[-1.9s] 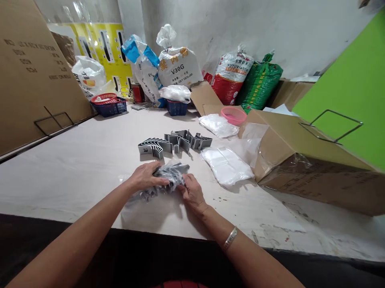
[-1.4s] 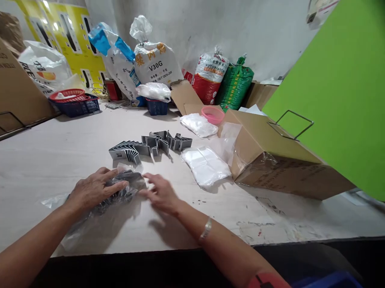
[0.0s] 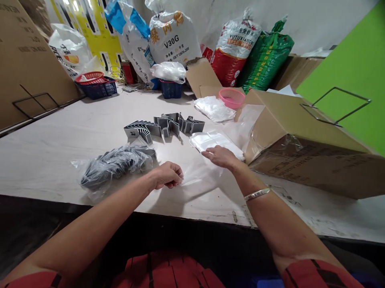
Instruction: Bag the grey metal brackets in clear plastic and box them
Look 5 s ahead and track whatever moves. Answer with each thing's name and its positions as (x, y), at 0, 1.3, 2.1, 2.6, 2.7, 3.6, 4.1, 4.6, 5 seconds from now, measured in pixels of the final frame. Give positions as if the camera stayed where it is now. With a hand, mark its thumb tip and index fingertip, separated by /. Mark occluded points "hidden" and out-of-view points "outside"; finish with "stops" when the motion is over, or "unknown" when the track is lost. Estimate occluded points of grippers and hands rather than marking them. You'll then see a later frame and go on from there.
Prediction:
clear plastic bag: (197, 178) (193, 187) (180, 194) (183, 187) (183, 185) (186, 186) (188, 186) (198, 203) (210, 196)
grey metal bracket: hidden hidden hidden (195, 127) (195, 127) (222, 153) (217, 159) (208, 216) (214, 199)
left hand: (182, 183)/(181, 178) (189, 187)/(179, 176) (161, 185)/(165, 187) (163, 189)/(167, 189) (163, 190)/(167, 189) (165, 182)/(169, 185) (167, 181)/(169, 187) (183, 183)/(183, 189) (198, 194)/(195, 202)
right hand: (202, 151)/(205, 151) (203, 178)/(201, 182) (189, 185)/(189, 177) (199, 129)/(200, 121) (198, 130)/(199, 119) (221, 156)/(225, 144) (226, 152)/(220, 152) (214, 196)/(209, 198) (220, 188)/(215, 190)

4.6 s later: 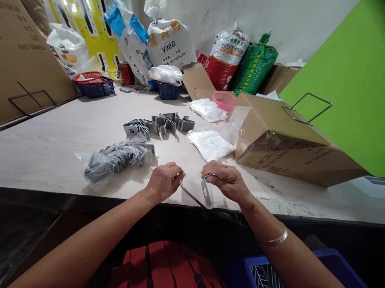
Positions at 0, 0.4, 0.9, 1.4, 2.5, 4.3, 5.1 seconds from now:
row of bagged grey brackets: (118, 159) (118, 159) (118, 159) (118, 159) (118, 159) (126, 156) (111, 155)
clear plastic bag: (194, 189) (203, 181) (188, 169) (185, 173) (174, 175) hidden hidden
grey metal bracket: (202, 194) (207, 184) (185, 169) (183, 173) (174, 173) hidden hidden
left hand: (181, 172)/(180, 177) (193, 179)/(190, 186) (184, 173)/(173, 174) (181, 177)/(170, 180) (166, 165)/(165, 171) (118, 172)/(110, 154) (110, 164)/(115, 154)
right hand: (207, 178)/(203, 180) (212, 174)/(208, 177) (201, 176)/(205, 172) (196, 182)/(200, 183) (186, 175)/(184, 173) unknown

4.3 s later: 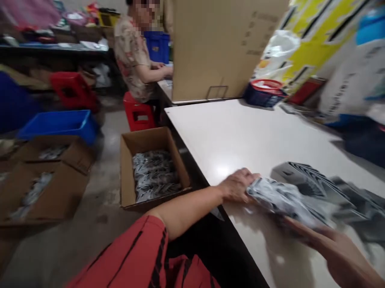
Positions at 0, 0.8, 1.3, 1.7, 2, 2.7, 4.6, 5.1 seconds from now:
row of bagged grey brackets: (283, 200) (262, 176) (266, 178) (209, 165) (158, 147) (153, 150) (151, 155) (150, 153)
left hand: (259, 204)/(262, 177) (270, 198)/(267, 183) (269, 200)/(263, 183) (206, 186)/(206, 168) (154, 151)/(150, 147) (147, 151)/(146, 149) (141, 156)/(137, 159) unknown

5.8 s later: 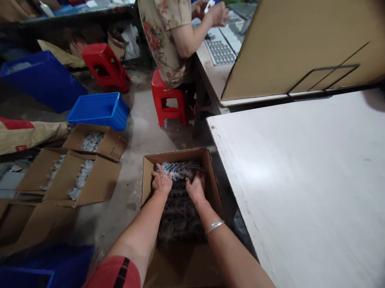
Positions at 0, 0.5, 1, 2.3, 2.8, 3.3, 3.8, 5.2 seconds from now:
left hand: (171, 172)/(157, 166) (173, 176)/(173, 166) (170, 175)/(175, 166) outside unknown
right hand: (188, 178)/(195, 171) (182, 174)/(178, 166) (184, 173)/(178, 165) unknown

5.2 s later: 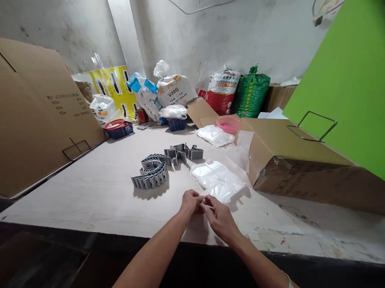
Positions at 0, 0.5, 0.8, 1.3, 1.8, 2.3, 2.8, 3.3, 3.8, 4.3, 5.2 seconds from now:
clear plastic bag: (215, 194) (207, 203) (211, 208) (200, 203) (197, 205) (195, 204) (194, 201) (192, 205) (195, 205) (194, 210) outside
stack of clear plastic bags: (218, 179) (215, 180) (217, 175) (222, 171) (222, 171) (221, 163) stops
left hand: (204, 197)/(201, 198) (199, 207)/(199, 207) (198, 208)/(193, 215) (185, 209)/(183, 208) (186, 210)/(179, 209) (187, 211)/(178, 207) (187, 209)/(176, 208) (192, 217)/(181, 215) (191, 208)/(182, 213) (191, 223)/(190, 216) outside
right hand: (207, 206)/(200, 203) (203, 187)/(201, 186) (205, 177)/(207, 174) (208, 195)/(206, 189) (219, 189)/(216, 183) (221, 181)/(221, 177) (202, 219)/(196, 216) (201, 221)/(197, 222) (196, 219)/(196, 217) (202, 217)/(197, 216) (128, 227)/(129, 228)

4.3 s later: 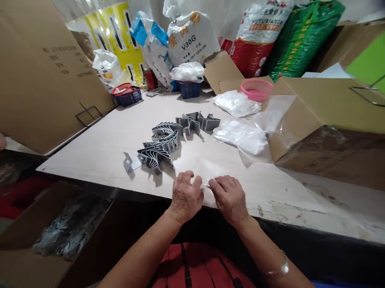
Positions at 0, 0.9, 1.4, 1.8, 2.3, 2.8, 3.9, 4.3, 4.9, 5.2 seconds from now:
clear plastic bag: (206, 178) (105, 249) (124, 242) (146, 235) (215, 156) (226, 186) (215, 173) (213, 174) (211, 177) (210, 176)
grey metal bracket: (131, 164) (131, 164) (114, 172) (187, 171) (265, 182) (233, 206) (211, 174) stops
left hand: (202, 189)/(200, 182) (83, 249)/(90, 249) unknown
right hand: (214, 185)/(208, 183) (140, 186)/(141, 187) (120, 171)/(115, 170) (202, 178)/(187, 177) (287, 191)/(279, 186) (244, 200)/(236, 200) (226, 181)/(227, 183) (220, 189)/(225, 181) (223, 174)/(216, 169) (225, 169)/(220, 171)

